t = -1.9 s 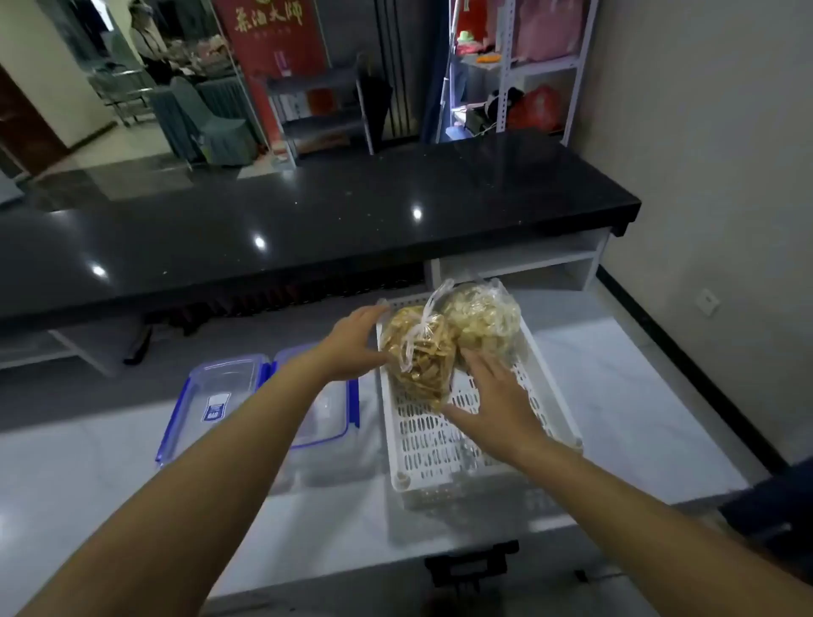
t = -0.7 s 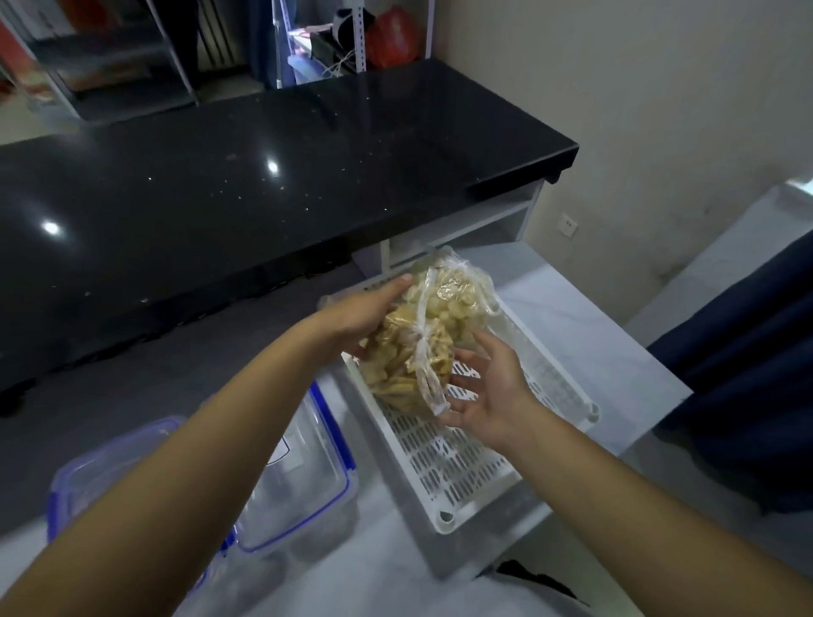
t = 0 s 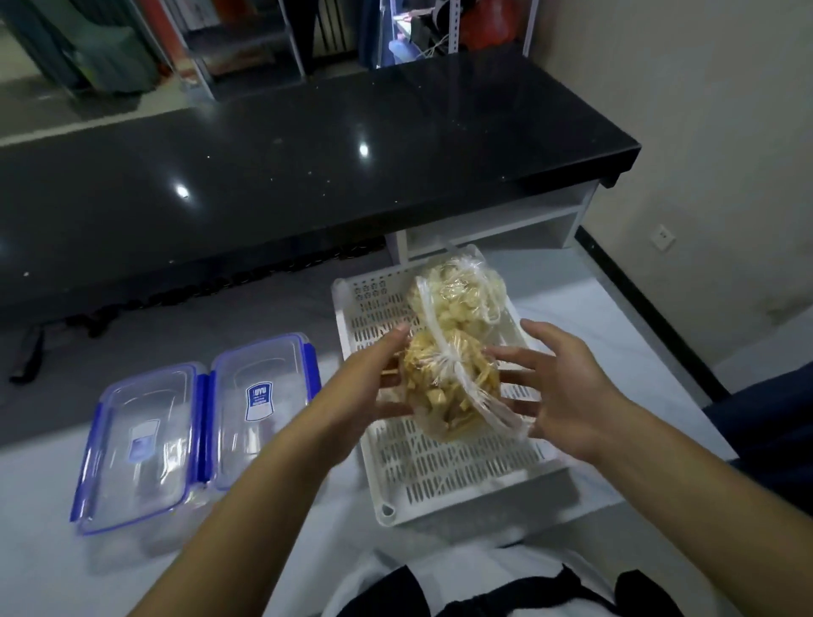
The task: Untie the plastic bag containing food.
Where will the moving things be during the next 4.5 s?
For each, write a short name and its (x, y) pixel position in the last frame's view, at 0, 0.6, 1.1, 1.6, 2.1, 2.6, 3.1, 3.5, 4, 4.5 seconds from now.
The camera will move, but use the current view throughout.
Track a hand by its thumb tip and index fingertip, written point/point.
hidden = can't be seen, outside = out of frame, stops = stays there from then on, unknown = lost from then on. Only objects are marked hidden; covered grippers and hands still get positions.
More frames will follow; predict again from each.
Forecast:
clear plastic bag of yellow food strips: (448, 380) (479, 413) (469, 419) (469, 420) (474, 417) (475, 416) (475, 420) (474, 414) (481, 433) (480, 424)
left hand: (408, 321)/(436, 345) (452, 398)/(438, 363) (462, 400)/(449, 392) (466, 394)/(459, 392) (445, 397)/(446, 399) (461, 400)/(451, 373) (454, 389)/(458, 382) (418, 387)/(426, 382) (474, 404)/(476, 375) (393, 380)/(409, 366)
right hand: (514, 328)/(477, 358) (514, 393)/(497, 368) (483, 401)/(468, 384) (485, 388)/(486, 391) (501, 385)/(505, 387) (504, 390)/(487, 370) (485, 375)/(473, 372) (510, 357)/(507, 356) (506, 389)/(511, 387) (556, 356)/(549, 351)

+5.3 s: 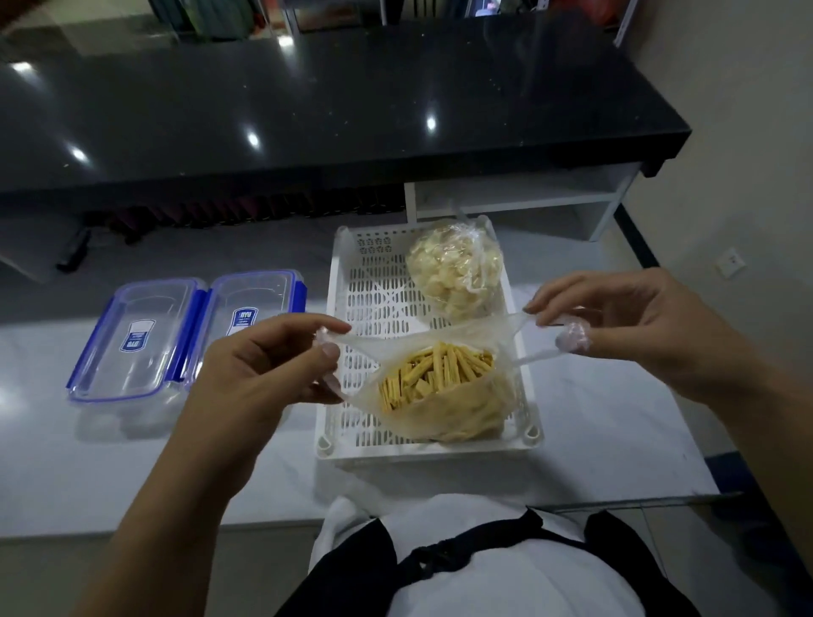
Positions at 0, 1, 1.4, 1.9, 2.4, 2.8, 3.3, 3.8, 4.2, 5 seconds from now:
clear plastic bag of yellow food strips: (441, 388) (447, 362) stops
clear plastic bag of pale food chunks: (455, 266) (450, 264) (435, 278) (435, 282) (437, 291) (432, 291) (432, 296) (434, 289) (432, 290) (438, 254)
left hand: (332, 354)/(352, 331) (453, 257)/(462, 215) (423, 278)/(414, 249) (420, 274)/(408, 258) (411, 269)/(414, 265) (387, 283)/(393, 277) (429, 252)/(432, 246) (407, 237)/(419, 228) (366, 248)/(382, 241) (351, 139)/(377, 128)
right hand: (568, 344)/(542, 323) (441, 273)/(475, 224) (445, 284)/(430, 233) (437, 252)/(424, 233) (443, 258)/(445, 260) (471, 255)/(471, 257) (438, 251)/(430, 246) (460, 227)/(460, 226) (481, 241)/(485, 236) (522, 103)/(510, 101)

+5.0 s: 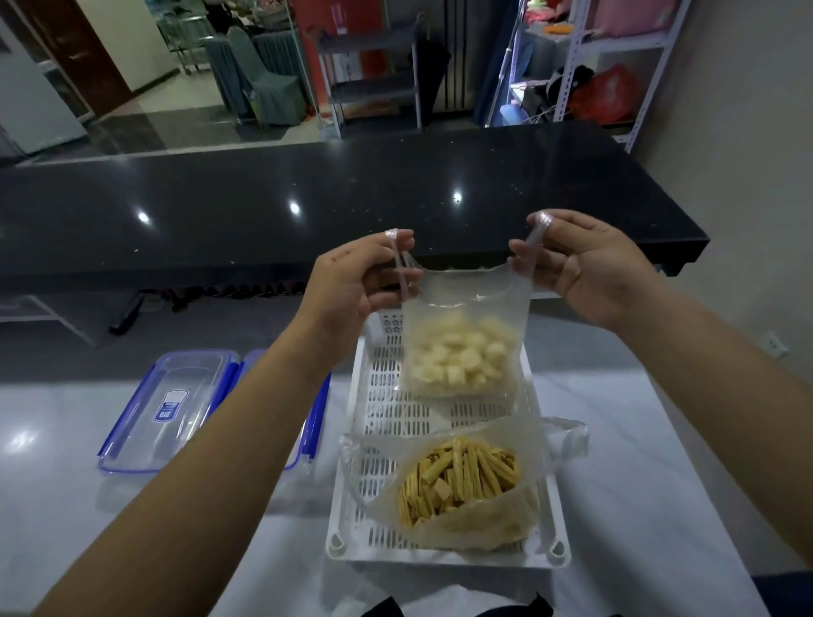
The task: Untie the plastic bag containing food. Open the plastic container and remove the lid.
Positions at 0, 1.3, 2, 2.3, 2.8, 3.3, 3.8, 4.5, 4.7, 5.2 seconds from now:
clear plastic bag of pale food chunks: (460, 345) (465, 365) stops
clear plastic container with blue latches: (170, 424) (170, 424) (170, 424) (170, 424) (166, 420) (152, 425) (85, 452) (85, 454) (92, 448) (92, 448)
clear lid with blue rim and label: (168, 407) (168, 407) (168, 407) (168, 407) (163, 405) (144, 410) (74, 438) (71, 439) (60, 437) (45, 436)
left hand: (384, 252)/(408, 242) (255, 553)/(240, 478) outside/(44, 562) (31, 533)/(44, 475) (115, 420)/(126, 401) (105, 421)/(121, 396) (20, 446)/(42, 420) (17, 444)/(41, 424) outside/(20, 406) (6, 417)/(27, 404)
right hand: (540, 224)/(529, 222) outside/(225, 508) outside/(143, 554) (96, 567)/(144, 499) (108, 465)/(145, 408) (92, 468)/(132, 417) (101, 434)/(128, 409) (123, 443)/(131, 423) (135, 430)/(144, 410) (98, 391)/(114, 403)

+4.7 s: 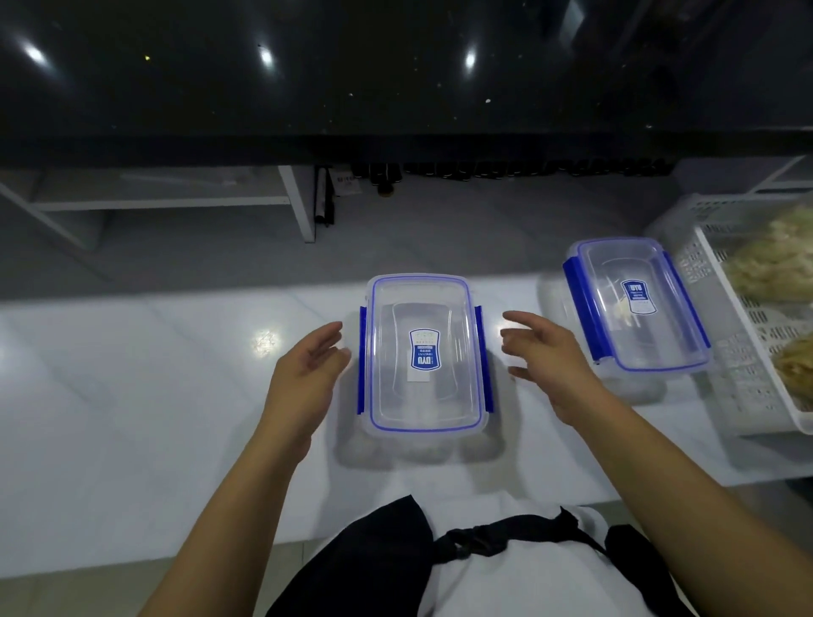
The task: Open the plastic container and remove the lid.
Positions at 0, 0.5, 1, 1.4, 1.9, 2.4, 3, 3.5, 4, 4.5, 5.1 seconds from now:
clear lid with blue rim and label: (424, 351) (425, 350) (442, 346) (305, 362) (244, 398) stops
clear plastic container with blue latches: (633, 319) (633, 319) (633, 319) (633, 319) (633, 319) (633, 319) (633, 319) (617, 332) (595, 381) (596, 389) (604, 385)
clear lid with blue rim and label: (638, 302) (638, 302) (638, 302) (638, 302) (638, 302) (638, 302) (638, 302) (622, 318) (594, 367) (590, 377) (597, 372)
left hand: (341, 346)/(338, 318) (380, 332)/(372, 316) (398, 335)/(389, 313) (254, 349)/(248, 329) (221, 377)/(193, 363) (392, 363)/(359, 299) (634, 371)/(631, 301) (629, 363)/(616, 307) (582, 405)/(559, 353) (562, 411)/(542, 390) (546, 403)/(545, 385)
right hand: (504, 337)/(498, 314) (499, 296)/(484, 308) (517, 298)/(503, 299) (341, 302)/(345, 308) (258, 343)/(274, 351) (455, 375)/(453, 306) (666, 389)/(682, 340) (653, 369)/(661, 323) (657, 369)/(647, 330) (661, 379)/(646, 351) (682, 384)/(665, 356)

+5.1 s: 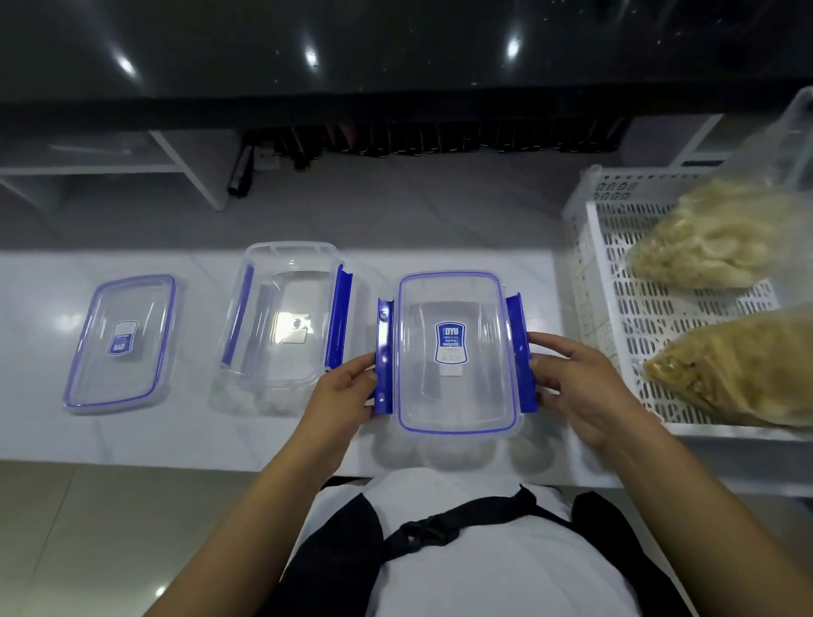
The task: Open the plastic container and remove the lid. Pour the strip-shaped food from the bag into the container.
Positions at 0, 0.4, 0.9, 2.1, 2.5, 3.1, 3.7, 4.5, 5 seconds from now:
clear plastic bag of yellow food strips: (739, 366) (739, 366) (739, 366) (739, 366) (739, 366) (739, 366) (739, 366) (752, 359) (753, 357)
clear plastic container with blue latches: (453, 363) (456, 364) (456, 364) (456, 364) (451, 358) (479, 322) stops
clear lid with blue rim and label: (452, 350) (453, 352) (456, 321) (459, 215) stops
left hand: (374, 370)/(384, 355) (390, 326)/(392, 317) (385, 288)/(403, 287) (417, 349)/(419, 270) (348, 409)/(331, 330) (317, 375)/(302, 310) (436, 408)/(455, 312) outside outside
right hand: (529, 368)/(518, 337) (530, 305)/(510, 305) (538, 271)/(520, 272) (464, 354)/(469, 280) (412, 452)/(420, 359) (427, 396)/(450, 312) (575, 461)/(683, 380) outside outside

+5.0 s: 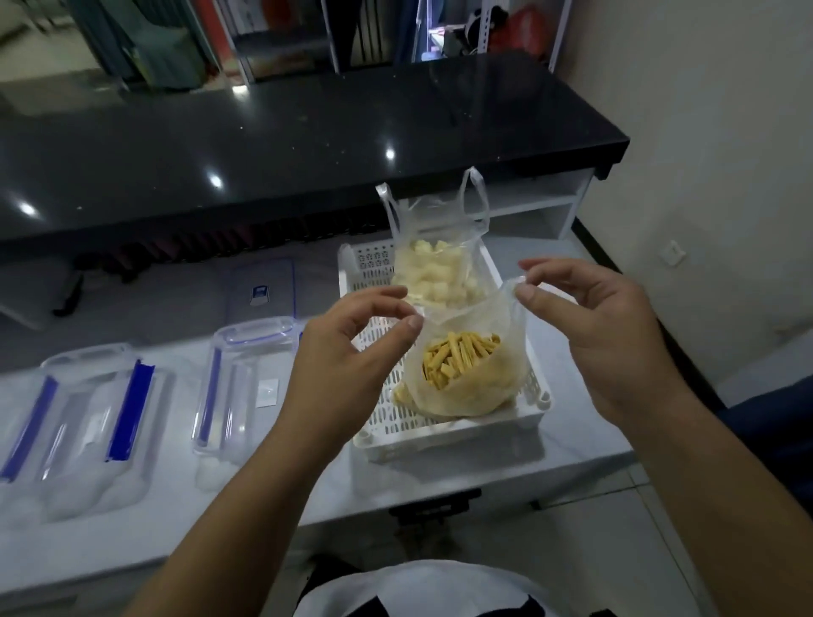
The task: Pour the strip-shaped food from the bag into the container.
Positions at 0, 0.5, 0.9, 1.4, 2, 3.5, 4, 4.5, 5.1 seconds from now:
clear plastic bag of yellow food strips: (464, 365) (460, 365) (460, 366) (462, 368) (447, 354) (349, 318) (305, 355) (322, 371) (336, 389)
left hand: (418, 319)/(419, 321) (441, 295)/(450, 287) (460, 308)/(466, 299) (483, 288)/(481, 290) (445, 254)/(451, 258) unknown
right hand: (517, 288)/(520, 288) (491, 288)/(482, 279) (485, 284)/(481, 277) (473, 292)/(465, 280) (519, 328)/(516, 291) (384, 316)/(356, 313) (323, 350)/(321, 345) (318, 371)/(333, 373) (350, 377)/(354, 376)

